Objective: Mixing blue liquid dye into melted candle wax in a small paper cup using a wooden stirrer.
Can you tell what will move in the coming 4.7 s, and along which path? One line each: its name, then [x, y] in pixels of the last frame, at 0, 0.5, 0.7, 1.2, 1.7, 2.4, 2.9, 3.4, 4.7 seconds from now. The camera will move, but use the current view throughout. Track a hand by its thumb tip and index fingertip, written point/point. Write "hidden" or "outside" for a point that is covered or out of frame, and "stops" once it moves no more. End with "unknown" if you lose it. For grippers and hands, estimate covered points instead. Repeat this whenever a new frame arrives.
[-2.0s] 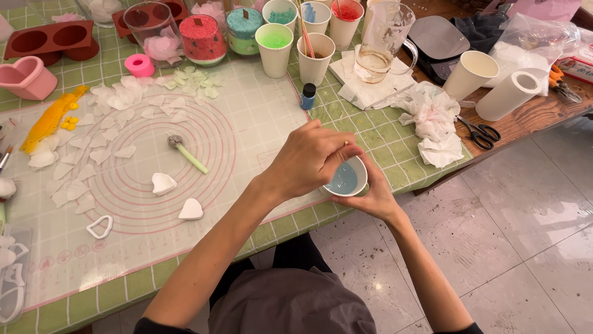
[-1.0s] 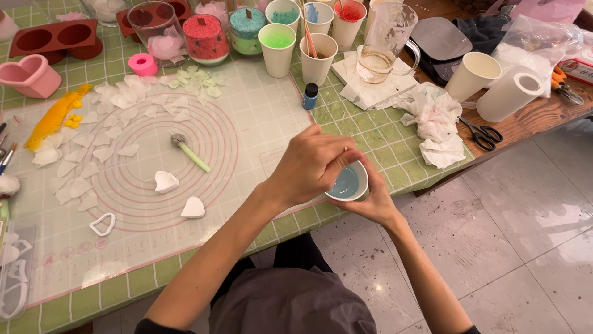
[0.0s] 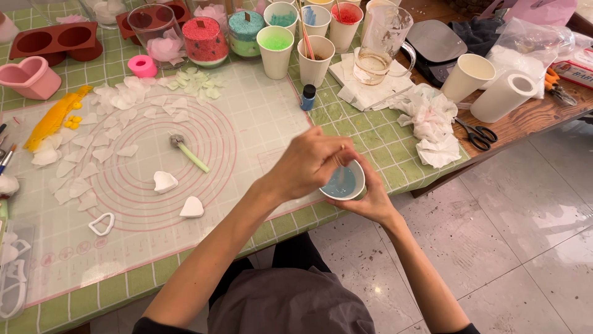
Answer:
paper cup of blue wax: [342, 180] [344, 182] [343, 180] [340, 177] [340, 170] [334, 170] [336, 166] [334, 165] [326, 158]
thin wooden stirrer: [342, 161] [342, 167] [336, 165] [333, 163] [334, 155] [340, 140] [320, 126] [317, 120] [326, 145]
left hand: [347, 152]/[346, 163] [351, 159]/[348, 164] [345, 150]/[348, 155] [338, 147]/[338, 153] [340, 140]/[340, 145] [346, 117]/[343, 127] [337, 102]/[324, 119] [334, 89]/[319, 105] [344, 121]/[337, 126]
right hand: [332, 202]/[343, 152] [333, 204]/[345, 151] [332, 202]/[343, 155] [332, 200]/[342, 151] [351, 193]/[337, 147] [324, 191]/[333, 146] [318, 183]/[340, 144] [316, 183]/[341, 144] [310, 176]/[340, 134]

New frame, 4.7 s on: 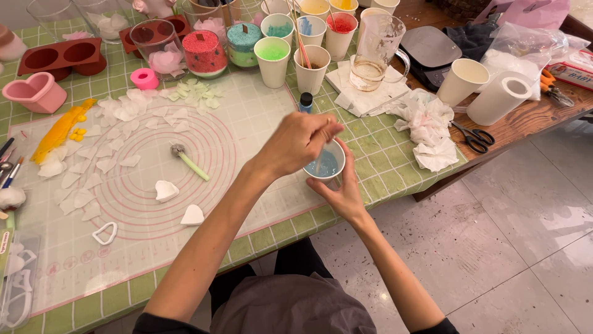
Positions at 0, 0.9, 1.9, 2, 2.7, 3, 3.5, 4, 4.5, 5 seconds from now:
thin wooden stirrer: [322, 148] [300, 138] [269, 134] [278, 123] [285, 130] [291, 142] [281, 148] [278, 139] [269, 130] [269, 130]
small blue dye bottle: [305, 109] [305, 109] [305, 109] [305, 109] [305, 109] [305, 109] [305, 109] [305, 109] [305, 109] [247, 111]
black bottle cap: [306, 98] [306, 98] [306, 98] [306, 98] [306, 98] [306, 98] [306, 98] [306, 98] [306, 98] [248, 97]
left hand: [340, 126]/[333, 130] [344, 122]/[340, 130] [359, 71]/[359, 75] [346, 66]/[336, 78] [347, 118]/[341, 125] [342, 126]/[340, 132] [335, 130]/[337, 138] [304, 136]/[306, 111] [300, 117]/[289, 96] [259, 113]/[246, 105]
right hand: [309, 180]/[338, 138] [314, 183]/[332, 145] [312, 181]/[333, 142] [311, 181]/[333, 143] [312, 182]/[333, 143] [311, 184]/[332, 146] [311, 186]/[331, 147] [311, 184]/[333, 141] [358, 174]/[351, 138] [373, 164]/[356, 139]

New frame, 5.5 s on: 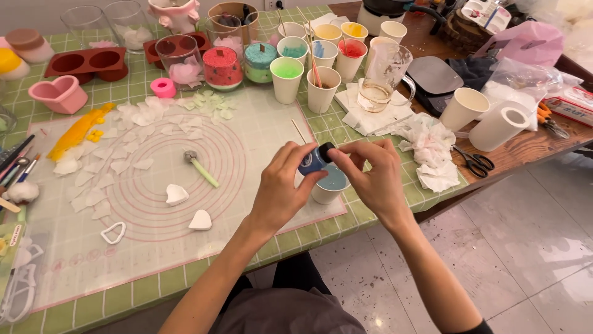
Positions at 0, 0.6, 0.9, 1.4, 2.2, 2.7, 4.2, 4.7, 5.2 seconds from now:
black bottle cap: [326, 152] [331, 160] [335, 158] [339, 159] [357, 155] hidden [348, 191] [349, 188] [350, 186]
left hand: [328, 177]/[317, 146] [324, 177]/[320, 148] [324, 177]/[322, 150] [327, 178]/[327, 154] [319, 178]/[317, 156] [313, 177]/[317, 154] stops
right hand: [331, 159]/[339, 150] [331, 171]/[324, 147] [334, 167]/[330, 150] [328, 168]/[326, 145] [353, 168]/[349, 146] [346, 183]/[342, 143] [341, 180]/[341, 138] [343, 179]/[345, 156] [346, 177]/[337, 143]

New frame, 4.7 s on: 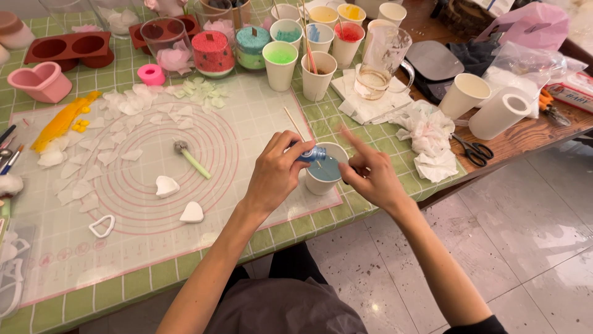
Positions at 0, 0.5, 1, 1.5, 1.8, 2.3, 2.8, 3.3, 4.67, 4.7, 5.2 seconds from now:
small blue dye bottle: [310, 154] [312, 153] [312, 153] [311, 153] [313, 154] [314, 155] [314, 152] [315, 146] [311, 153] [310, 153] [185, 179]
black bottle cap: [346, 178] [347, 176] [348, 173] [342, 179] [342, 176] [347, 170] [349, 154] [332, 139] [312, 156] [309, 158] [105, 217]
left hand: [306, 166]/[313, 144] [307, 165]/[315, 145] [308, 165]/[314, 145] [308, 165]/[315, 145] [309, 167]/[315, 146] [310, 167]/[317, 146] [312, 164]/[315, 143] [321, 155]/[317, 138] [311, 152]/[320, 147] [312, 155]/[318, 144] [194, 186]/[177, 166]
right hand: [341, 169]/[342, 145] [343, 166]/[333, 131] [346, 161]/[334, 135] [344, 163]/[333, 136] [341, 162]/[329, 138] [345, 159]/[334, 143] [350, 147]/[349, 120] [336, 150]/[332, 127] [326, 149]/[328, 138] [324, 148]/[330, 140] [201, 155]/[225, 164]

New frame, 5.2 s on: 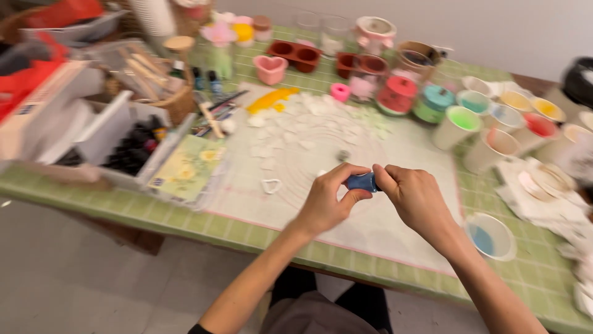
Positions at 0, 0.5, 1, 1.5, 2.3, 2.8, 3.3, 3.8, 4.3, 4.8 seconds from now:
paper cup of blue wax: [487, 238] [487, 238] [487, 238] [487, 238] [467, 240] [471, 243] [471, 243] [468, 244] stops
thin wooden stirrer: [471, 188] [471, 188] [471, 188] [481, 197] [499, 211] [507, 223] [504, 216] [503, 219] [507, 215] [495, 226]
small blue dye bottle: [361, 182] [253, 88] [222, 89] [195, 90] stops
black bottle cap: [377, 181] [253, 79] hidden hidden hidden hidden hidden [193, 80] stops
left hand: [365, 190]/[364, 170] [257, 91]/[245, 76] [199, 85]/[196, 83] [346, 119]/[347, 113] [503, 216]/[494, 219] [511, 218]/[509, 222] [514, 217]/[493, 222] [514, 218]/[495, 227] [514, 219]/[497, 222] [508, 222]/[489, 228]
right hand: [377, 170]/[384, 186] [299, 174]/[309, 170] [292, 182]/[299, 181] [413, 186]/[417, 173] [443, 255]/[489, 225] [443, 251]/[480, 223] [446, 251]/[477, 220] [447, 251]/[472, 220] stops

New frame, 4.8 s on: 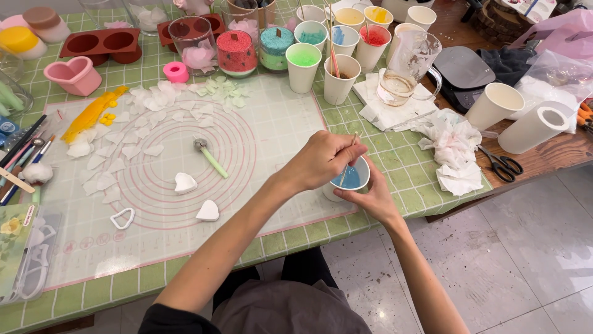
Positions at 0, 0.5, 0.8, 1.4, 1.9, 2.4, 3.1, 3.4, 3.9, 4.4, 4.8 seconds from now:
paper cup of blue wax: [348, 176] [346, 175] [349, 176] [350, 176] [350, 177] [348, 166] [316, 110] [309, 118] [283, 123] stops
thin wooden stirrer: [349, 160] [345, 149] [348, 160] [356, 143] [354, 152] [345, 133] [299, 42] [294, 48] [277, 76] hidden hidden
left hand: [362, 148]/[352, 159] [356, 138]/[356, 143] [362, 148]/[355, 158] [366, 143]/[358, 151] [368, 147]/[357, 158] [360, 129]/[354, 135] [310, 40]/[311, 51] [305, 47]/[305, 59] [283, 75]/[287, 81] [178, 174]/[173, 164] outside
right hand: [336, 193]/[349, 153] [336, 194]/[348, 153] [336, 193]/[350, 152] [338, 193]/[346, 160] [338, 193]/[349, 157] [336, 185]/[349, 144] [302, 131]/[324, 93] [293, 136]/[317, 103] [292, 129]/[335, 77] [200, 60]/[197, 46] outside

